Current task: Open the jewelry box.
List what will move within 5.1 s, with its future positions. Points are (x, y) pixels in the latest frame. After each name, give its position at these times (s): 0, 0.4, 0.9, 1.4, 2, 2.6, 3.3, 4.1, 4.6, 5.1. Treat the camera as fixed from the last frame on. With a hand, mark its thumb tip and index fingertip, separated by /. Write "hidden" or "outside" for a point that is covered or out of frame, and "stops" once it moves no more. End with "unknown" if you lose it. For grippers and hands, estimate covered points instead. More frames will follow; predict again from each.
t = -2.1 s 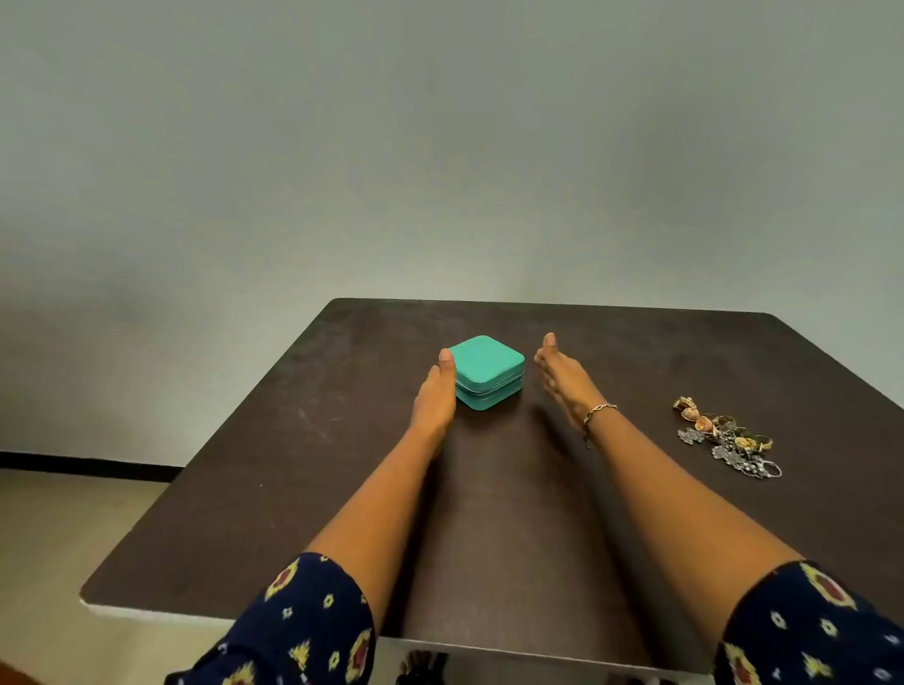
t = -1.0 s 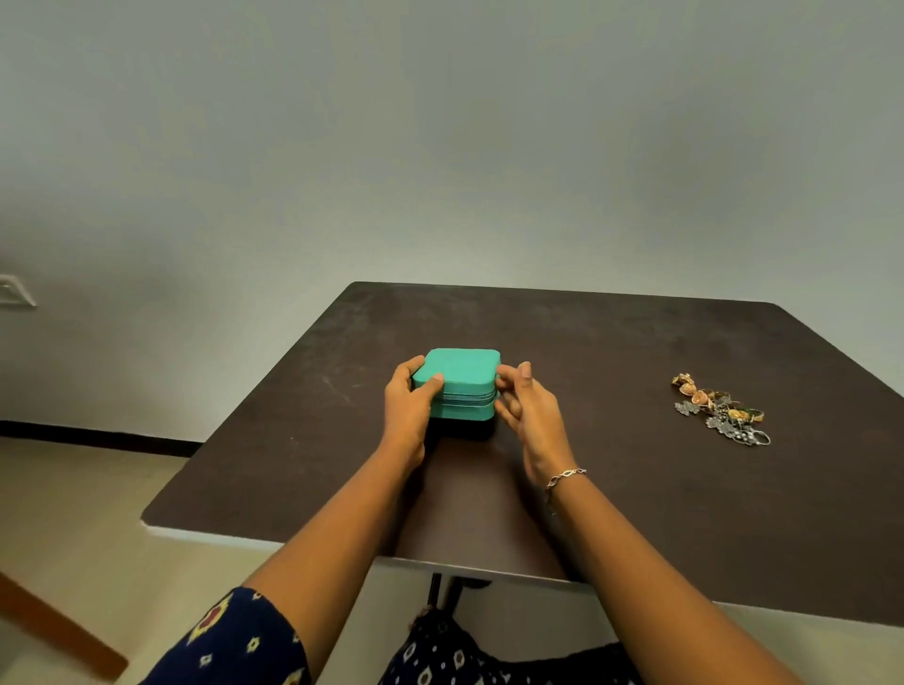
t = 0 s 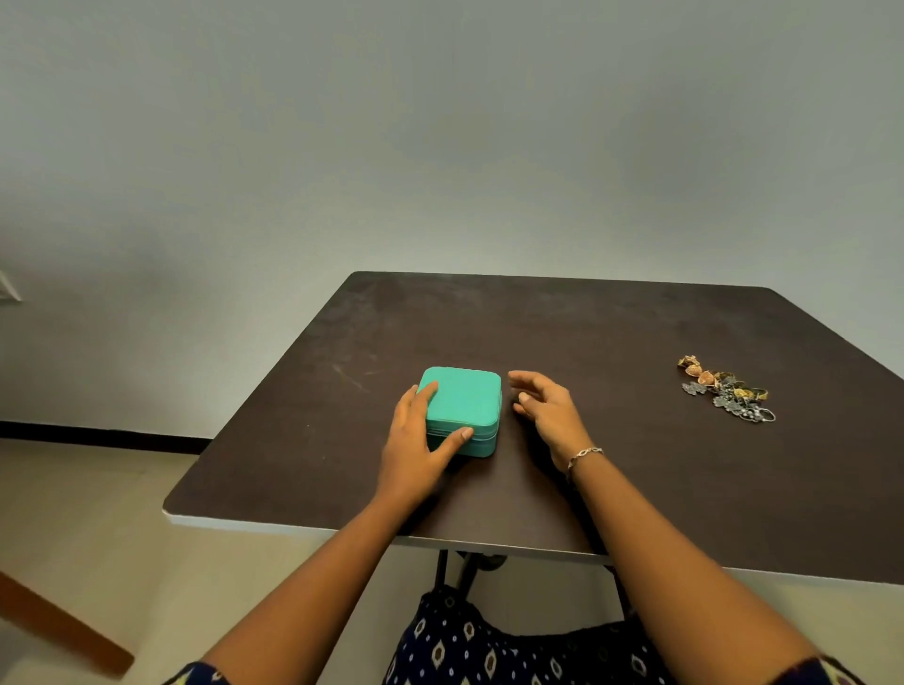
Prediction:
left hand: (467, 426)/(433, 377) (468, 428)/(435, 377) (468, 429)/(436, 376) (468, 429)/(435, 378) (469, 428)/(437, 378) (467, 430)/(436, 379) (467, 429)/(435, 379) (466, 429)/(435, 378) (498, 447)/(458, 460) (498, 469)/(463, 470)
right hand: (523, 398)/(506, 377) (500, 398)/(469, 375) (496, 386)/(471, 379) (492, 388)/(467, 380) (485, 385)/(465, 383) (495, 380)/(490, 382) (514, 406)/(515, 407) (480, 459)/(483, 450) (479, 369)/(488, 360) (467, 388)/(480, 367)

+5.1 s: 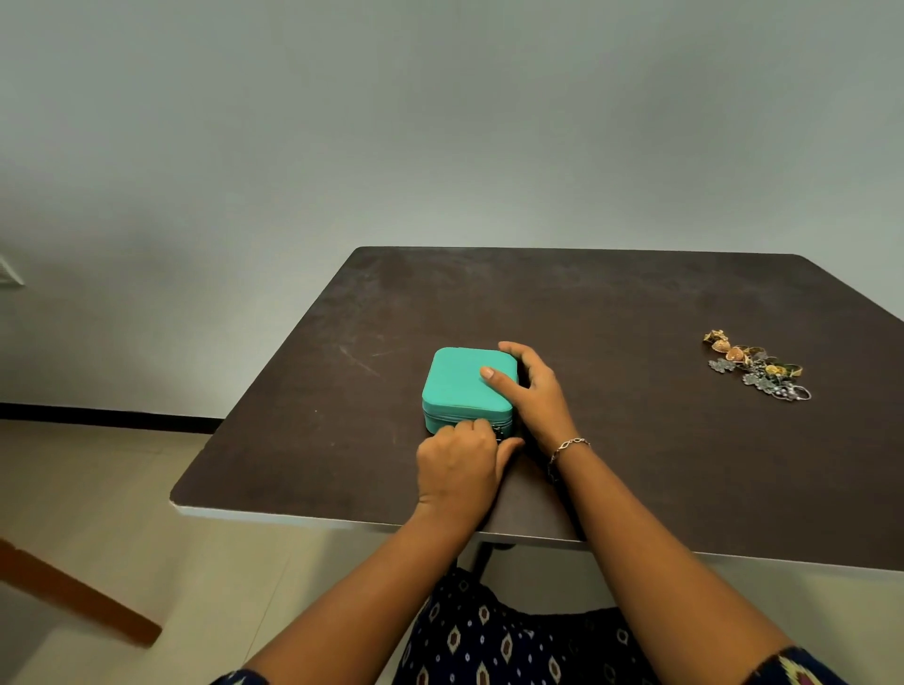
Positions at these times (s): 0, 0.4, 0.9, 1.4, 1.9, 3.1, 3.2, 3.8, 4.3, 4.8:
left hand: (516, 455)/(479, 457) (493, 443)/(482, 457) (465, 421)/(453, 428) (410, 404)/(399, 417) (405, 373)/(398, 386) (429, 344)/(432, 345) (457, 375)/(427, 351) (472, 425)/(436, 357) (477, 428)/(448, 361) (473, 426)/(441, 359)
right hand: (481, 370)/(494, 347) (482, 371)/(496, 347) (479, 373)/(493, 348) (482, 375)/(494, 349) (481, 375)/(492, 349) (482, 376)/(490, 347) (481, 374)/(492, 347) (473, 428)/(480, 373) (479, 359)/(486, 347) (503, 269)/(507, 314)

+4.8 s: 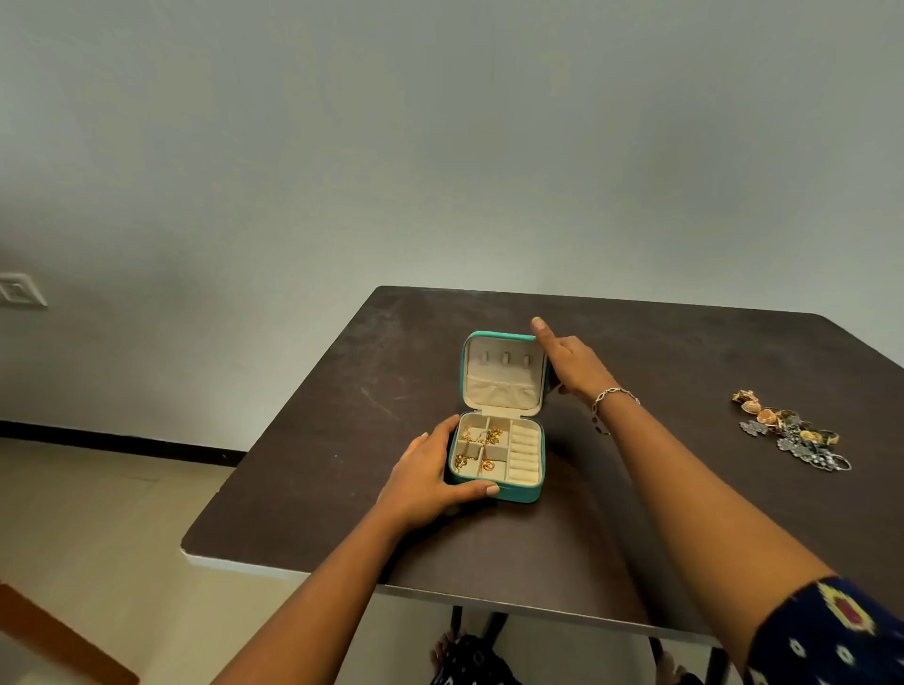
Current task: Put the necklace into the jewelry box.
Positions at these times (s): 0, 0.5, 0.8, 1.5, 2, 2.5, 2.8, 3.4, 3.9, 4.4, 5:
gold necklace with ring pendant: (487, 465) (487, 465) (487, 465) (490, 436) (491, 415) (484, 383) (486, 374) (500, 356) (525, 340) (523, 360) (531, 387)
left hand: (500, 482)/(467, 408) (499, 483)/(464, 408) (484, 450)/(460, 406) (464, 444)/(454, 406) (450, 398)/(467, 385) (474, 395)/(484, 384) (480, 409)/(487, 400) (485, 415)/(492, 410) (466, 401)/(473, 391) (427, 355)/(431, 343) (449, 351)/(458, 310)
right hand: (534, 320)/(535, 365) (531, 363)/(543, 345) (507, 420)/(503, 416) (484, 442)/(487, 440) (501, 374)/(498, 380) (491, 321)/(489, 323) (498, 298)/(496, 303) (521, 263)/(513, 272) (588, 246)/(577, 254) (621, 343)/(627, 333) (609, 439)/(600, 427)

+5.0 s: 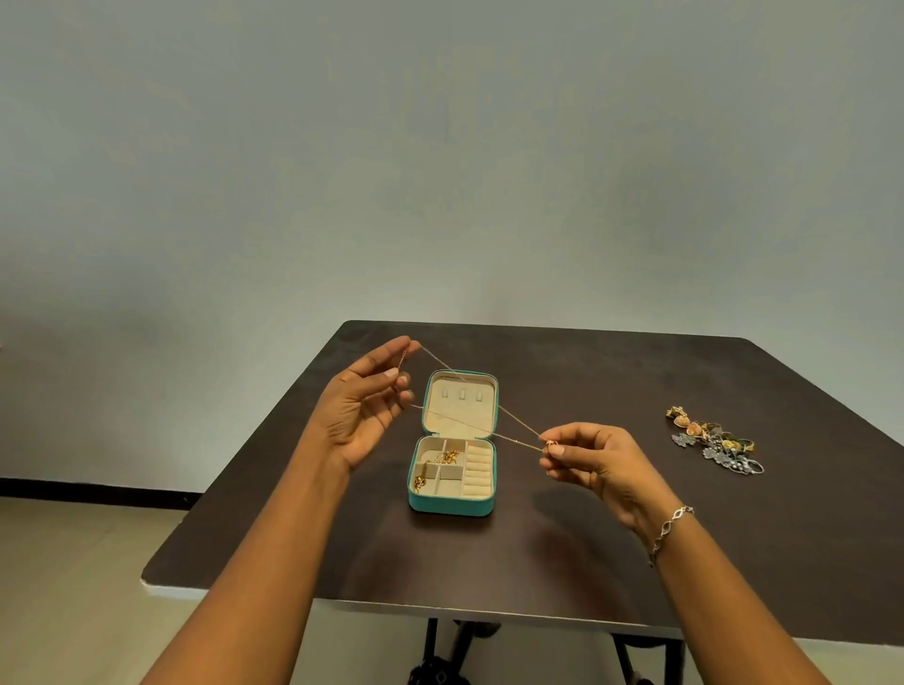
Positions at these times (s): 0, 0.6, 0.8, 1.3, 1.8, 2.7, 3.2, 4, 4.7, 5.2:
gold necklace with ring pendant: (476, 407) (505, 444) (509, 446) (532, 428) (542, 407) (547, 416) (544, 436) (540, 459) stops
left hand: (402, 377)/(410, 341) (432, 375)/(449, 360) (449, 371)/(467, 366) (489, 343)/(507, 340) (531, 309)/(550, 305) (513, 322)/(524, 319) (523, 364)/(533, 369) (520, 394)/(526, 402) (526, 373)/(530, 376) (430, 416)/(432, 420)
right hand: (548, 451)/(540, 441) (563, 509)/(561, 503) (565, 525)/(564, 525) (569, 532)/(560, 518) (559, 517)/(550, 511) (564, 519)/(564, 518) (546, 512)/(555, 516) (546, 521)/(555, 516) (550, 520)/(559, 518) (514, 481)/(517, 481)

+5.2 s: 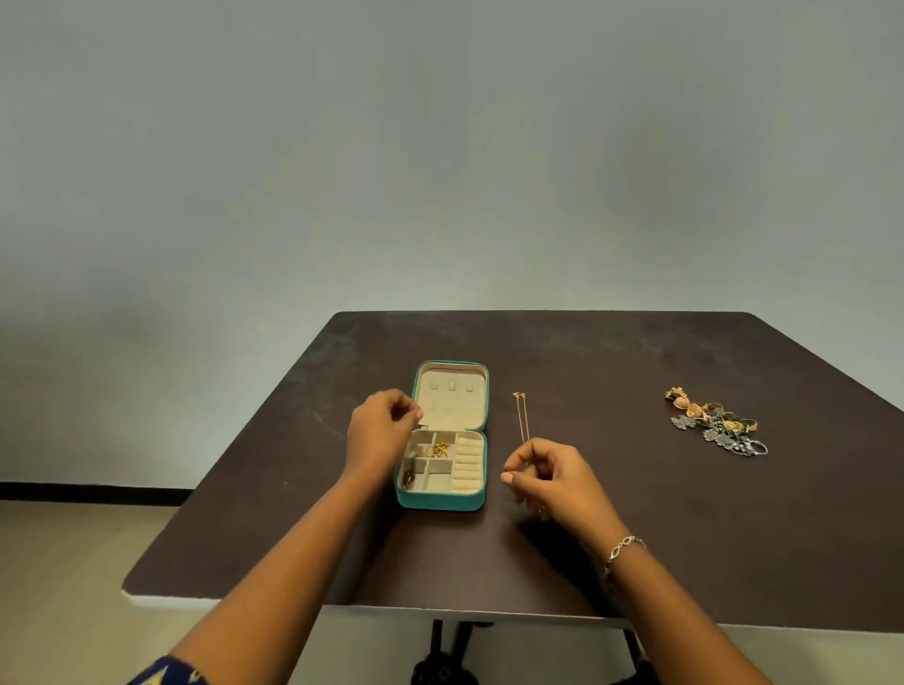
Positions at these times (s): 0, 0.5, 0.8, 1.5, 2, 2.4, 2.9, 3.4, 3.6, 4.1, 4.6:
twisted gold chain necklace: (408, 477) (408, 477) (408, 475) (415, 417) (426, 381) (398, 384) (395, 388) (427, 377) (453, 377) (538, 401) (590, 421)
left hand: (416, 409)/(418, 413) (383, 450)/(397, 437) (387, 445)/(399, 435) (409, 433)/(420, 428) (379, 387)/(387, 380) (349, 363)/(359, 363) (311, 357)/(317, 356) (340, 380)/(336, 368) (367, 387)/(365, 378) (449, 437)/(454, 432) (546, 503)/(547, 495)
right hand: (502, 475)/(506, 474) (418, 449)/(411, 439) (416, 448)/(407, 447) (406, 381)/(404, 386) (434, 368)/(431, 372) (446, 381)/(444, 389) (478, 373)/(492, 395) (530, 368)/(516, 359) (554, 361)/(540, 353) (618, 348)/(609, 342) (627, 338)/(623, 340)

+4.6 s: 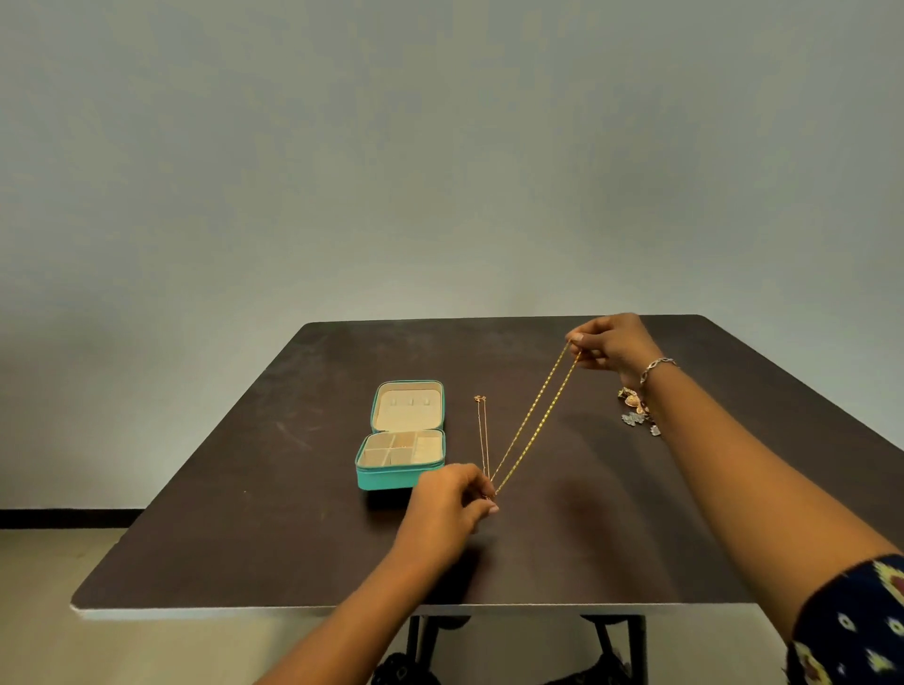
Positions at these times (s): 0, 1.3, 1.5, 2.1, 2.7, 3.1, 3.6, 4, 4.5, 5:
twisted gold chain necklace: (534, 418) (520, 441) (518, 439) (475, 447) stops
thin gold necklace with small beads: hidden (405, 448) (405, 448) (405, 448) (405, 448) (402, 450) (398, 452) (399, 448) (384, 410) (388, 377)
left hand: (495, 497)/(497, 490) (538, 505)/(527, 514) (542, 499)/(526, 513) (475, 440)/(474, 443) (362, 447)/(370, 431) (363, 453)/(373, 438) (363, 451)/(372, 436) (362, 456)/(378, 442) (368, 421)/(369, 403) (388, 385)/(393, 379)
right hand: (573, 340)/(568, 342) (508, 391)/(504, 392) (507, 393)/(503, 392) (449, 381)/(451, 381) (405, 438)/(400, 436) (401, 450)/(393, 449) (397, 452)/(389, 457) (394, 440)/(394, 439) (382, 375)/(379, 378) (390, 314)/(382, 317)

